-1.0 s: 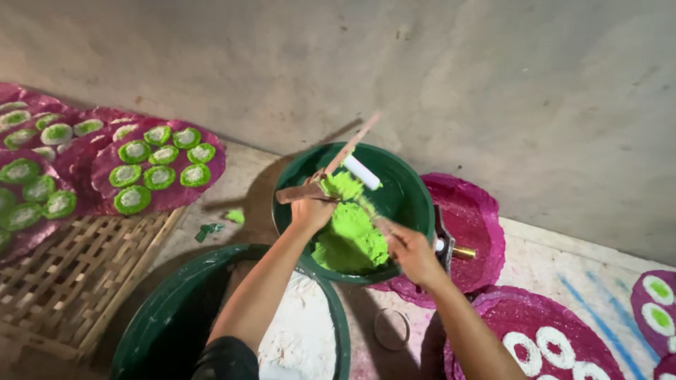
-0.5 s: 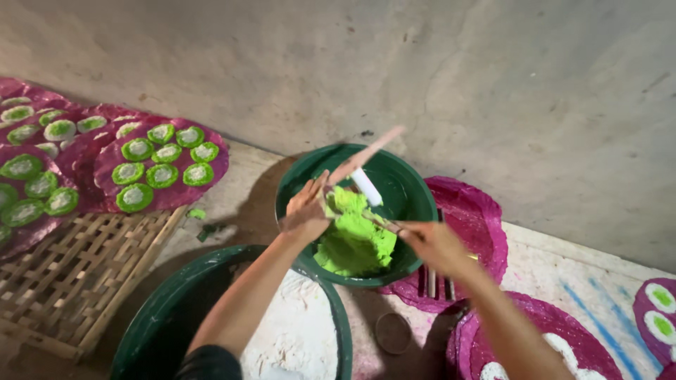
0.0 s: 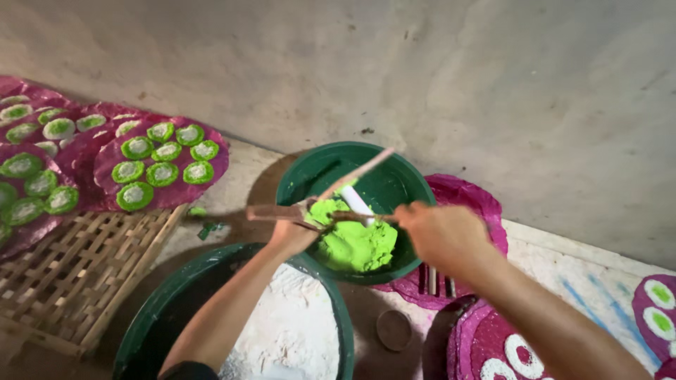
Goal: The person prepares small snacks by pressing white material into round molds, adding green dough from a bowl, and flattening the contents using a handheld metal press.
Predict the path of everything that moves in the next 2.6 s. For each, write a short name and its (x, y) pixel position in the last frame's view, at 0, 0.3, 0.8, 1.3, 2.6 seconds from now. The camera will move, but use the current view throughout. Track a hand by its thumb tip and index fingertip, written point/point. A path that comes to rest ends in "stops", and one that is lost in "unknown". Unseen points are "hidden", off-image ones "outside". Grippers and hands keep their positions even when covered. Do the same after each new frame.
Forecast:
wooden hand press with white plunger: (309, 208) (324, 212) (304, 191) (320, 180) (355, 306)
wooden stick spatula: (365, 217) (364, 218) (393, 206) (372, 195) (333, 219)
small lump of green dough: (325, 211) (337, 220) (315, 193) (336, 184) hidden
left hand: (330, 224)/(324, 206) (345, 228)/(342, 203) (330, 198)/(321, 186) (342, 197)/(333, 172) (358, 313)/(368, 296)
right hand: (408, 231)/(401, 221) (401, 219)/(389, 219) (396, 217)/(393, 207) (382, 220)/(379, 207) (360, 320)/(366, 292)

